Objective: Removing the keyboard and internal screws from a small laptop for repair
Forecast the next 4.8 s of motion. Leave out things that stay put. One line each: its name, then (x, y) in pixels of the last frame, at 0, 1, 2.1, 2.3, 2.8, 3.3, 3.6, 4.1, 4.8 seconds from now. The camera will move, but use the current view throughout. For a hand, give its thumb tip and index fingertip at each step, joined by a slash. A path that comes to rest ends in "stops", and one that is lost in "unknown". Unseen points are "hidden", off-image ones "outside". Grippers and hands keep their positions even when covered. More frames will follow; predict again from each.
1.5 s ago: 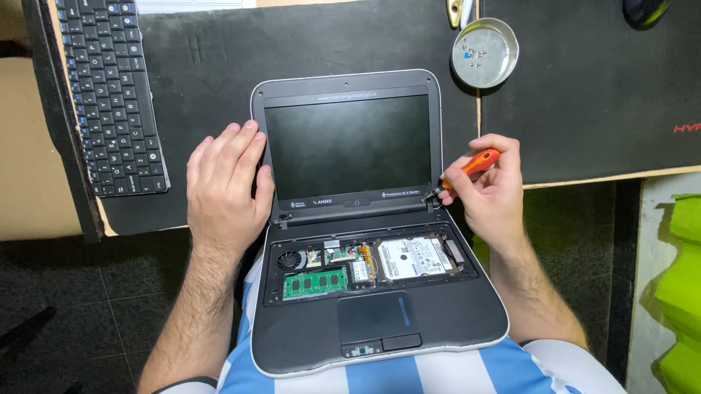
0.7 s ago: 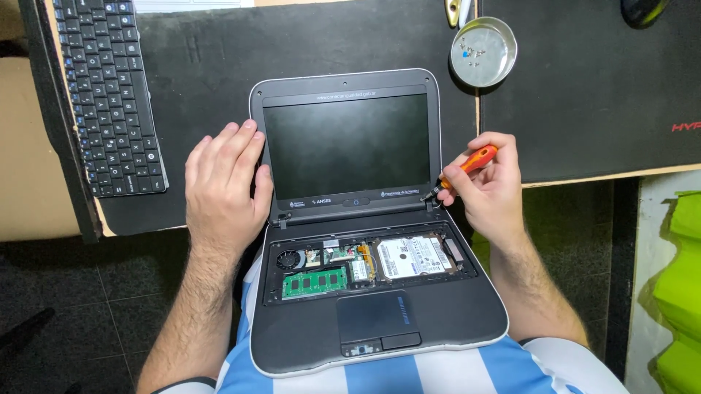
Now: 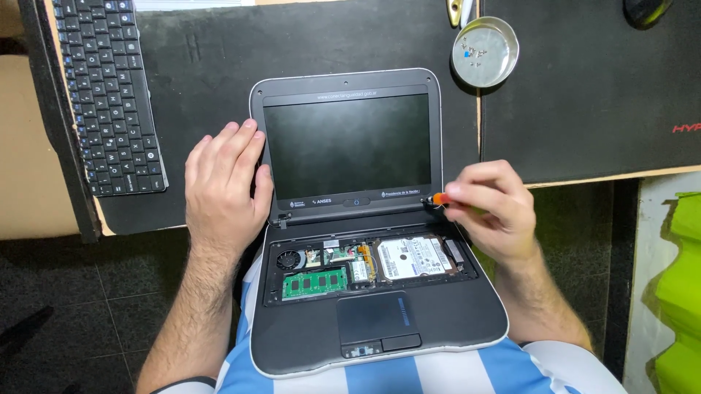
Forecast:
orange and red screwdriver: (440, 199) (455, 213) (514, 133) (553, 79) (548, 52) (287, 176) (282, 188) (286, 194) (286, 193)
left hand: (264, 163)/(262, 135) (265, 163)/(264, 136) (265, 163)/(262, 136) (260, 165)/(259, 138) (255, 166)/(256, 137) (263, 181)/(259, 141) (270, 196)/(261, 139) stops
right hand: (441, 208)/(447, 189) (454, 240)/(453, 201) (501, 134)/(517, 112) (536, 67)/(530, 69) (529, 38)/(518, 44) (279, 194)/(281, 189) (284, 207)/(264, 171) (288, 208)/(273, 180) (287, 209)/(274, 181)

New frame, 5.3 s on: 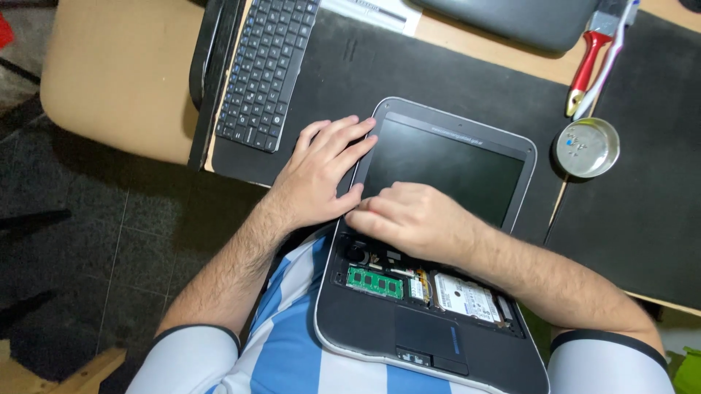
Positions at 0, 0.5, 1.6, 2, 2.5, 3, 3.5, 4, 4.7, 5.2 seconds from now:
orange and red screwdriver: (375, 212) (367, 238) (370, 221) (373, 214) (376, 217) (368, 205) (375, 217) (370, 201) (513, 158) (687, 152)
left hand: (359, 186)/(377, 139) (359, 186)/(379, 138) (359, 186)/(380, 137) (362, 186)/(380, 137) (358, 185)/(379, 138) (364, 192)/(379, 139) (360, 187)/(380, 138) (361, 188)/(380, 138) (359, 181)/(378, 137) (364, 166)/(380, 135)
right hand: (363, 229)/(346, 216) (367, 252)/(347, 222) (374, 218)/(353, 214) (380, 213)/(361, 200) (369, 229)/(366, 213) (374, 206)/(344, 201) (369, 240)/(365, 202) (368, 205)/(353, 195) (529, 155)/(522, 139) (679, 141)/(678, 145)

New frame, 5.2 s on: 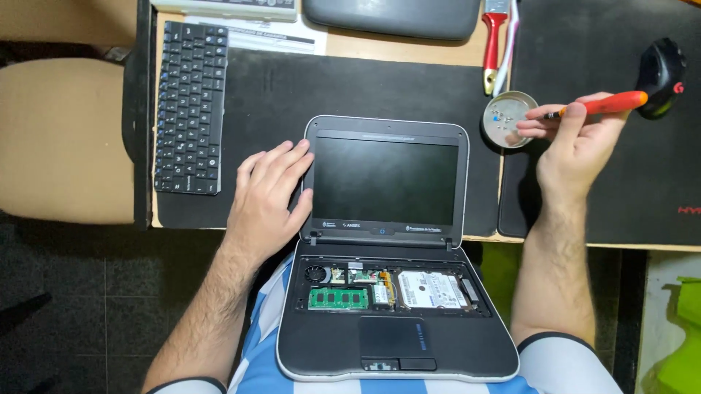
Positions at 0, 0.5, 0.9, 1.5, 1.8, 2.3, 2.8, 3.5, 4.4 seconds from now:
orange and red screwdriver: (592, 107) (450, 99) (317, 69) (315, 78) (317, 80) (318, 82) (315, 100) (302, 78) (374, 37)
left hand: (306, 189)/(312, 156) (304, 158)/(308, 149) (302, 162)/(309, 151) (302, 163)/(307, 152) (303, 165)/(307, 145) (303, 165)/(306, 146) (306, 164)/(305, 148) (308, 169)/(305, 145) (316, 175)/(307, 145)
right hand: (580, 99)/(583, 102) (432, 109)/(451, 57) (311, 100)/(315, 24) (307, 105)/(314, 44) (307, 108)/(312, 28) (309, 112)/(310, 41) (311, 118)/(309, 72) (302, 116)/(282, 38) (361, 66)/outside

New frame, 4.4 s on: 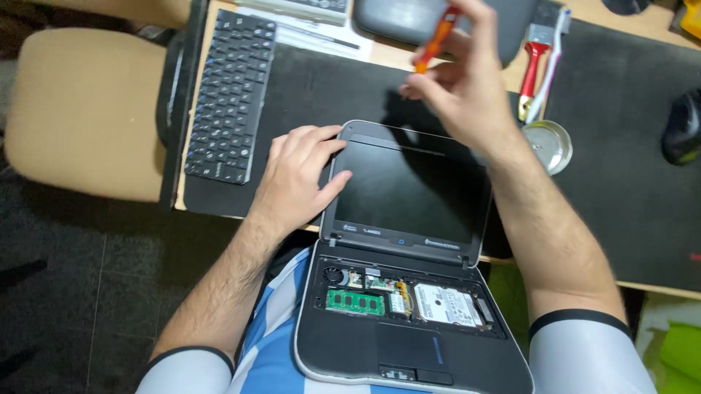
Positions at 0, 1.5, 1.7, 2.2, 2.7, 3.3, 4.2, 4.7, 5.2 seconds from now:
orange and red screwdriver: (430, 49) (532, 131) (533, 130) (528, 132) (531, 122) (537, 117) (421, 89) (420, 98) (484, 102)
left hand: (347, 175)/(342, 145) (349, 169)/(342, 141) (349, 168)/(343, 140) (349, 168)/(343, 141) (348, 170)/(343, 141) (348, 171)/(344, 141) (377, 143)/(373, 123) stops
right hand: (411, 75)/(444, 9) (512, 130)/(561, 107) (513, 129)/(562, 107) (503, 133)/(551, 112) (505, 132)/(559, 96) (514, 133)/(568, 87) (401, 115)/(430, 57) (402, 118)/(430, 69) (460, 121)/(501, 71)

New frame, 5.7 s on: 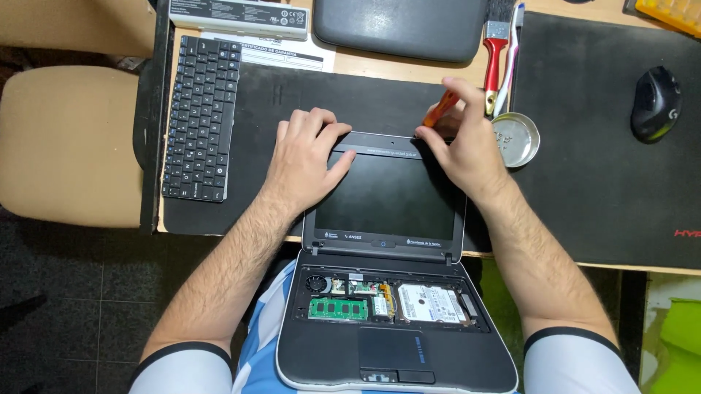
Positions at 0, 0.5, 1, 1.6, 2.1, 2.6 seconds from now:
orange and red screwdriver: (437, 112) (442, 87) (403, 91) (409, 97) stops
left hand: (351, 152)/(346, 130) (354, 153)/(345, 132) (367, 150)/(358, 132) (378, 157)/(352, 132) (378, 160)/(344, 132) (368, 159)/(337, 135)
right hand: (419, 132)/(447, 85) (430, 106)/(449, 39) (403, 127)/(397, 105) (393, 160)/(413, 138) (405, 163)/(441, 144) (413, 171)/(450, 145)

